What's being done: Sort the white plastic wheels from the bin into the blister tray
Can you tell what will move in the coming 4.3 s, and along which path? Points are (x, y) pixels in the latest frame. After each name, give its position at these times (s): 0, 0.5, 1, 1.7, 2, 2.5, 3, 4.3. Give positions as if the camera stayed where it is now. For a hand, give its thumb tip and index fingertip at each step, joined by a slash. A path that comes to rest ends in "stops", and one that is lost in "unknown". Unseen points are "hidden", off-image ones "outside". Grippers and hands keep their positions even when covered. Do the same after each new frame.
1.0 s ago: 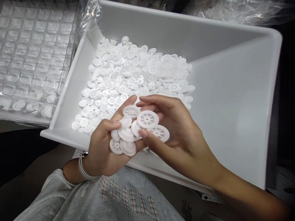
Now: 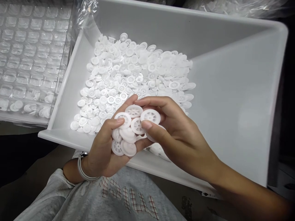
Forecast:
handful of white plastic wheels: (134, 129) (135, 128) (134, 129) (132, 129) (130, 129) (131, 129) (140, 135) (135, 131)
left hand: (126, 114)/(136, 95) (120, 112)/(138, 96) (122, 112)/(136, 93) (122, 113)/(139, 94) (119, 114)/(139, 93) (122, 113)/(137, 94) (132, 120)/(149, 103) (128, 118)/(142, 98)
right hand: (141, 121)/(134, 107) (139, 134)/(137, 111) (140, 136)/(136, 121) (180, 119)/(173, 123) (140, 137)/(134, 131) (157, 119)/(154, 120) (161, 104)/(161, 113) (148, 139)/(143, 134)

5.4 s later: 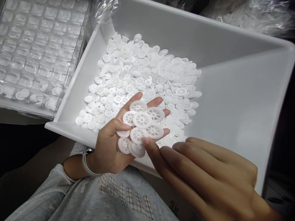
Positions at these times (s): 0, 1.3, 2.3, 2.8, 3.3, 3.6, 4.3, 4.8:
handful of white plastic wheels: (140, 128) (134, 122) (134, 121) (135, 122) (136, 123) (136, 123) (141, 125) (141, 126)
left hand: (135, 125)/(140, 90) (128, 115)/(132, 91) (130, 132)/(129, 87) (127, 135)/(131, 86) (127, 132)/(133, 85) (122, 123)/(136, 84) (126, 115)/(139, 88) (130, 111)/(143, 91)

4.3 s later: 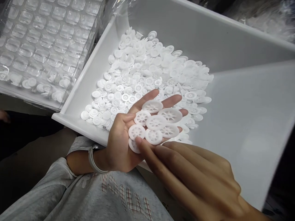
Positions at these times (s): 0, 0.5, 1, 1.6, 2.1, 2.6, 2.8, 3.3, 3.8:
handful of white plastic wheels: (154, 125) (153, 125) (149, 120) (151, 121) (152, 121) (152, 122) (155, 124) stops
small bunch of white plastic wheels: hidden hidden (236, 148) hidden hidden (198, 149) (225, 151) (237, 119) (226, 121)
left hand: (139, 112)/(155, 86) (142, 109)/(158, 90) (134, 108)/(150, 88) (137, 109)/(153, 87) (140, 108)/(155, 88) (144, 110)/(160, 92) (145, 111)/(162, 95) (147, 110)/(165, 95) (145, 109)/(163, 94)
right hand: (138, 175)/(135, 150) (148, 146)/(141, 133) (256, 114)/(223, 154) (146, 156)/(138, 158) (152, 150)/(141, 143) (158, 128)/(164, 119) (170, 127)/(180, 125) (182, 104)/(194, 111) (183, 107)/(187, 113)

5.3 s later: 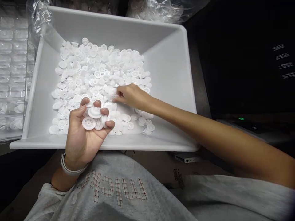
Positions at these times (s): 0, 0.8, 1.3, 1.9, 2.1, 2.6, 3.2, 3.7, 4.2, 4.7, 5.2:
handful of white plastic wheels: (95, 117) (95, 117) (96, 119) (97, 119) (96, 119) (92, 117) (101, 111) (105, 112) stops
small bunch of white plastic wheels: hidden hidden hidden hidden hidden hidden hidden (132, 87) (139, 95) (138, 100) (138, 97)
left hand: (87, 104)/(86, 102) (88, 106)/(85, 103) (90, 106)/(86, 104) (91, 107)/(87, 105) (90, 108)/(85, 106) (86, 106)/(85, 98) (94, 105)/(97, 89) (94, 105)/(102, 90) (95, 105)/(103, 90) (94, 105)/(104, 91) (96, 105)/(105, 91)
right hand: (119, 104)/(120, 99) (122, 96)/(126, 96) (138, 107)/(139, 103) (143, 127)/(146, 127) (135, 130)/(134, 127) (137, 77)/(139, 78) (138, 83)/(145, 90) (108, 93)/(115, 99) (117, 100)/(114, 94) (116, 107)/(111, 94) (117, 97)/(120, 101)

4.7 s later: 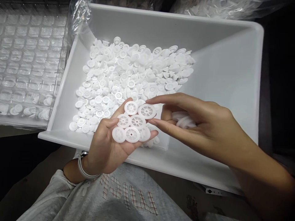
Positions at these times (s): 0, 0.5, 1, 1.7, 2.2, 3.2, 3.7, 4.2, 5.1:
handful of white plastic wheels: (133, 122) (133, 124) (134, 126) (135, 126) (138, 126) (133, 121) (133, 122) (131, 122) (133, 123)
small bunch of white plastic wheels: (184, 120) (183, 116) (171, 98) hidden hidden (180, 131) hidden hidden (166, 121)
left hand: (122, 113)/(132, 98) (124, 114)/(133, 98) (126, 115)/(135, 98) (126, 114)/(141, 99) (125, 115)/(139, 98) (119, 113)/(130, 96) (122, 112)/(133, 96) stops
right hand: (148, 121)/(144, 104) (152, 110)/(153, 114) (135, 110)/(136, 112) (154, 124)/(145, 126) (168, 135)/(159, 128) (146, 131)/(155, 135) (155, 131)/(151, 134) unknown

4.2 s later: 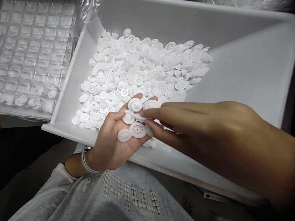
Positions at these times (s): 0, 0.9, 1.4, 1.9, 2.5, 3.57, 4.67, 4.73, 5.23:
left hand: (128, 108)/(142, 93) (129, 108)/(144, 93) (126, 107)/(145, 90) (122, 105)/(136, 91) (121, 107)/(131, 91) (125, 109)/(141, 95) (125, 108)/(139, 97) stops

